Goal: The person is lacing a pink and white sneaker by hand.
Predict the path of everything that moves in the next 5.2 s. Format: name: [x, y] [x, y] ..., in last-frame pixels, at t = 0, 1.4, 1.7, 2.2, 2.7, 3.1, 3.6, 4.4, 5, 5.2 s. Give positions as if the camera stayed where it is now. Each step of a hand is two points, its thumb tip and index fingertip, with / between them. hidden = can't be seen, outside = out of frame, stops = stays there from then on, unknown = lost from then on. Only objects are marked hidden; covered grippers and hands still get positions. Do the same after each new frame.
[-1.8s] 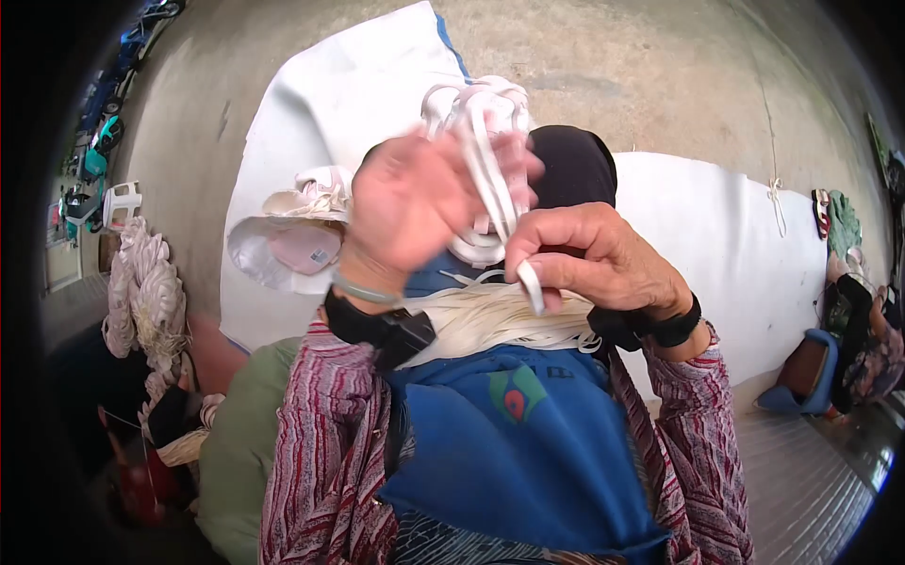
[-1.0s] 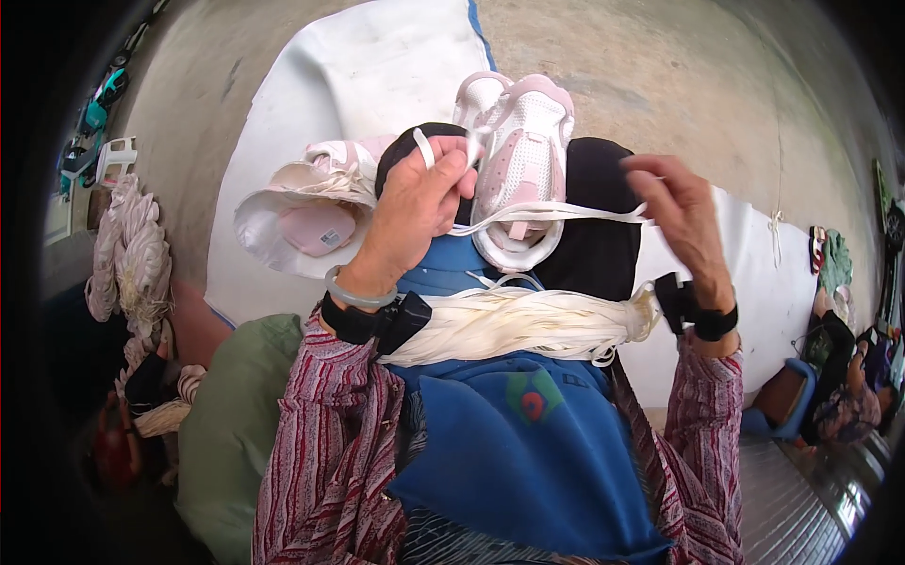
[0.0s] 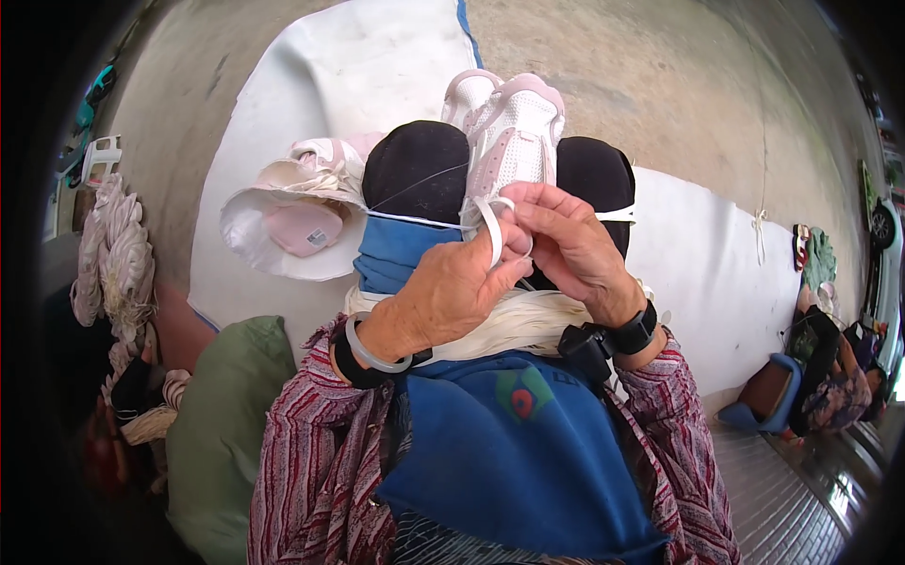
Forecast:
pink and white sneaker: [513, 158] [513, 158] [513, 158] [518, 173] [518, 174] [518, 173] [517, 174] [513, 174] [510, 176] [517, 177]
flat white shoelace: [493, 226] [511, 200] [519, 203] [524, 208] [524, 207] [523, 207] [522, 208] [511, 210] stops
left hand: [514, 256]/[514, 240] [306, 138]/[316, 115] [474, 146]/[473, 140] [511, 142]/[507, 128] [514, 140]/[516, 129] [517, 136]/[515, 128] [517, 135]/[514, 128] [504, 140]/[499, 130] [500, 136]/[494, 130] [475, 132]/[468, 135]
right hand: [525, 201]/[504, 194] [602, 188]/[600, 177] [587, 174]/[589, 173] [542, 146]/[546, 139] [550, 148]/[547, 144] [547, 145]/[546, 145] [538, 143]/[541, 140] [530, 141]/[526, 125] [546, 144]/[544, 123] [523, 142]/[521, 117]

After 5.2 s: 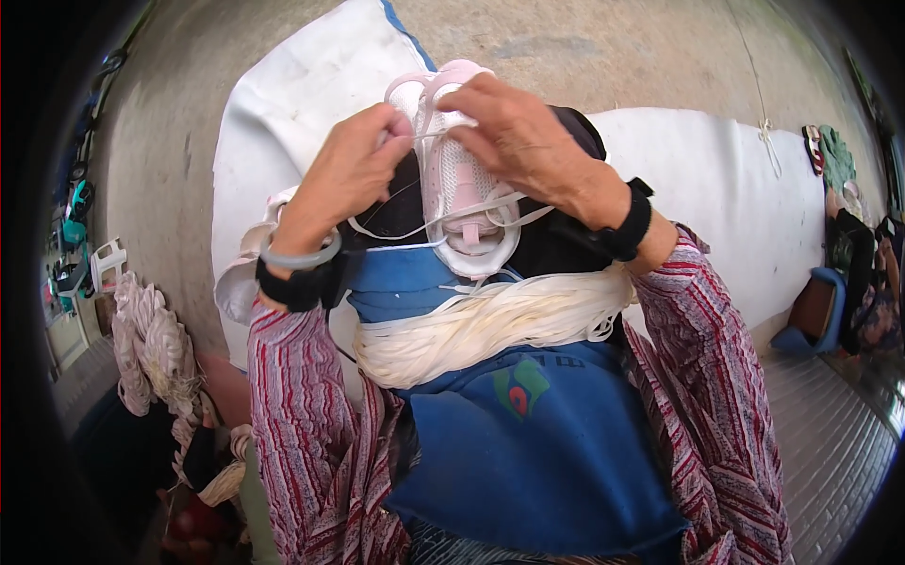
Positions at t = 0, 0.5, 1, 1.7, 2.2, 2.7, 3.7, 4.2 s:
pink and white sneaker: [467, 169] [461, 170] [461, 170] [461, 170] [432, 182] [455, 164] stops
flat white shoelace: [478, 208] [546, 183] [426, 193] [386, 153] [313, 211] [333, 192] [424, 150] [464, 127]
left hand: [409, 139]/[405, 145] [364, 143]/[371, 131] [400, 171]/[421, 174] [88, 419]/[79, 397] [139, 379]/[138, 359] [411, 190]/[416, 176] [153, 264]/[149, 244] [411, 158]/[415, 149]
right hand: [458, 132]/[445, 108] [394, 216]/[396, 225] [415, 164]/[411, 170] [535, 115]/[523, 121] [445, 145]/[442, 128] [413, 195]/[395, 158] unknown

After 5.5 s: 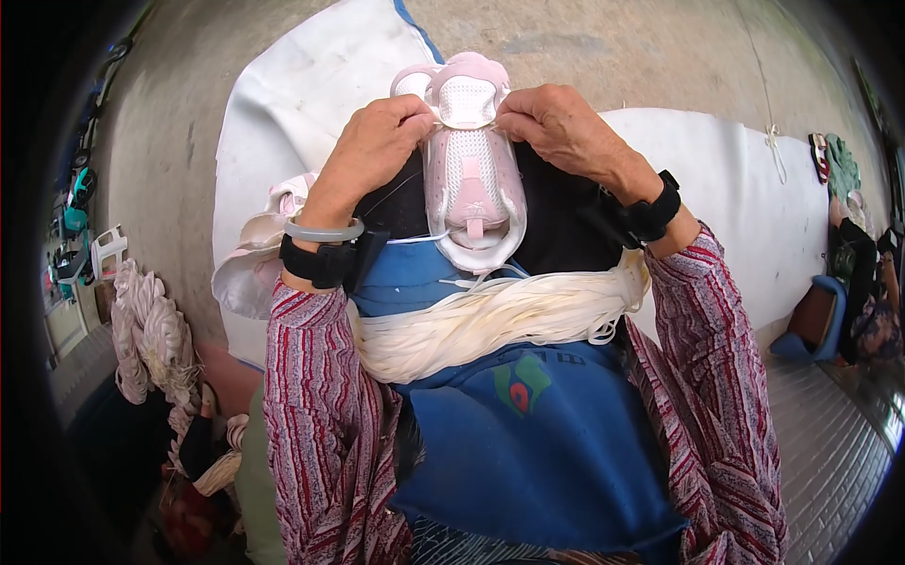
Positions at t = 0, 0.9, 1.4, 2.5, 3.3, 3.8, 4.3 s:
flat white shoelace: [465, 127] [466, 126] [466, 125] [470, 127] [472, 122] [461, 123] [446, 128]
left hand: [427, 121]/[425, 130] [431, 122]/[423, 128] [437, 135]/[424, 121] [427, 148]/[432, 123] [451, 143]/[439, 105] [448, 151]/[437, 108] [437, 147]/[433, 117]
right hand: [503, 118]/[511, 122] [498, 117]/[511, 121] [490, 129]/[505, 115] [510, 149]/[503, 128] [508, 149]/[495, 130] [498, 145]/[494, 137] [455, 169]/[459, 172]

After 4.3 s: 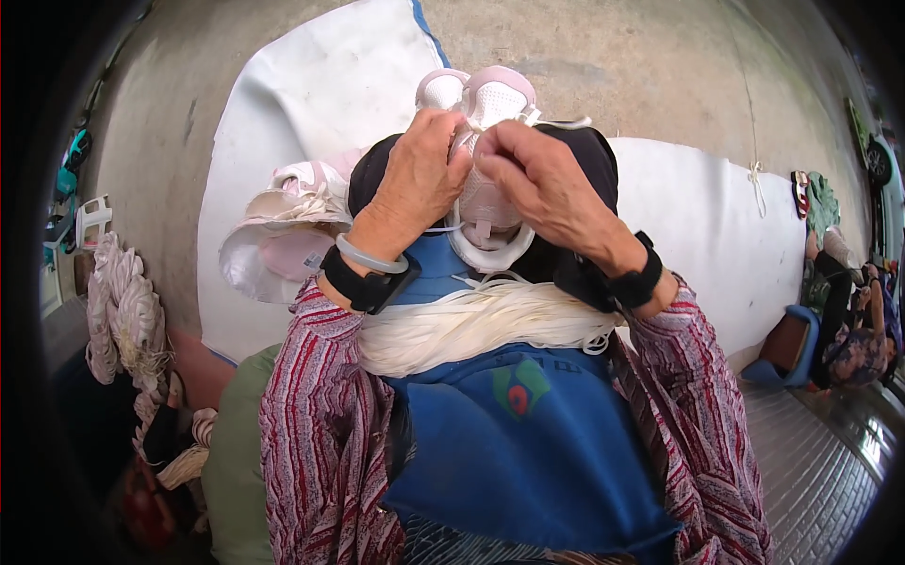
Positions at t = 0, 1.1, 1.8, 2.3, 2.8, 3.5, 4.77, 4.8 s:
flat white shoelace: [474, 133] [472, 136] [481, 138] [480, 134] [476, 134] [496, 141] [516, 218] [513, 223]
left hand: [459, 150]/[459, 122] [455, 141]/[465, 121] [467, 131]/[463, 127] [468, 126]/[460, 130] [465, 154]/[462, 119] [462, 152]/[458, 136] [505, 172]/[530, 198] [506, 167]/[529, 191]
right hand: [483, 170]/[484, 174] [480, 147]/[490, 143] [484, 147]/[501, 151] [479, 149]/[495, 152] [473, 147]/[490, 144] [548, 166]/[560, 187] [536, 286]/[524, 298] [519, 295]/[510, 301]

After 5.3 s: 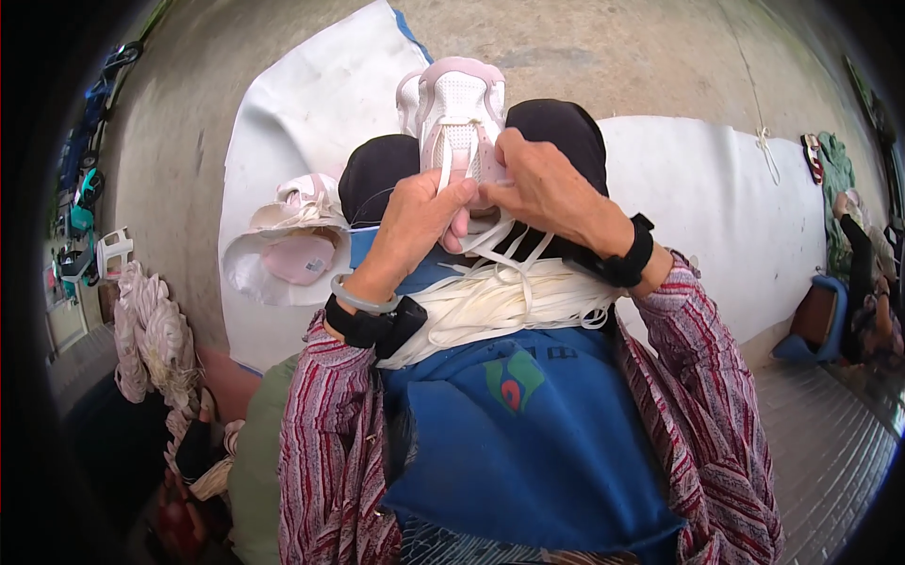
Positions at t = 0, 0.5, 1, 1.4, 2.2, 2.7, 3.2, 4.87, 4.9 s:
flat white shoelace: [464, 177] [462, 176] [462, 171] [439, 165] [378, 113] [492, 215] [489, 181] [459, 129] [460, 129]
left hand: [471, 178]/[472, 199] [465, 182]/[479, 206] [464, 189]/[478, 214] [413, 194]/[426, 224] [235, 137]/[261, 118] [529, 367]/[520, 376] [564, 379]/[543, 368] [117, 374]/[111, 354] [120, 360]/[114, 335]
right hand: [490, 184]/[510, 160] [489, 115]/[483, 104] [487, 119]/[490, 110] [500, 137]/[504, 130] [505, 237]/[492, 250] [517, 176]/[498, 192] [503, 186]/[486, 192] [610, 135]/[612, 138] [609, 131]/[612, 132]

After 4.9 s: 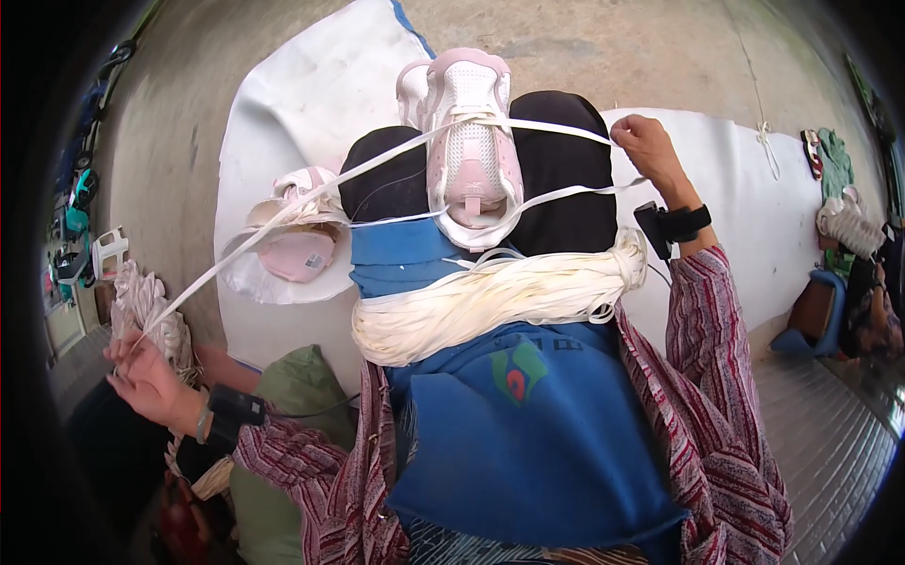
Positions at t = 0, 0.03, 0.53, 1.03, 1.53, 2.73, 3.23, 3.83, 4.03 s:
left hand: [115, 380]/[108, 359] [118, 365]/[111, 339] [402, 133]/[411, 111] [393, 124]/[395, 112] [414, 156]/[415, 162] [420, 120]/[422, 127] [422, 122]/[422, 129] [434, 136]/[426, 121] [441, 156]/[426, 119]
right hand: [613, 128]/[615, 131] [612, 125]/[615, 125] [520, 131]/[524, 133] [548, 118]/[552, 112] [564, 177]/[565, 174] [515, 126]/[516, 125] [515, 128]/[519, 129] [502, 124]/[510, 123] [495, 129]/[503, 126]

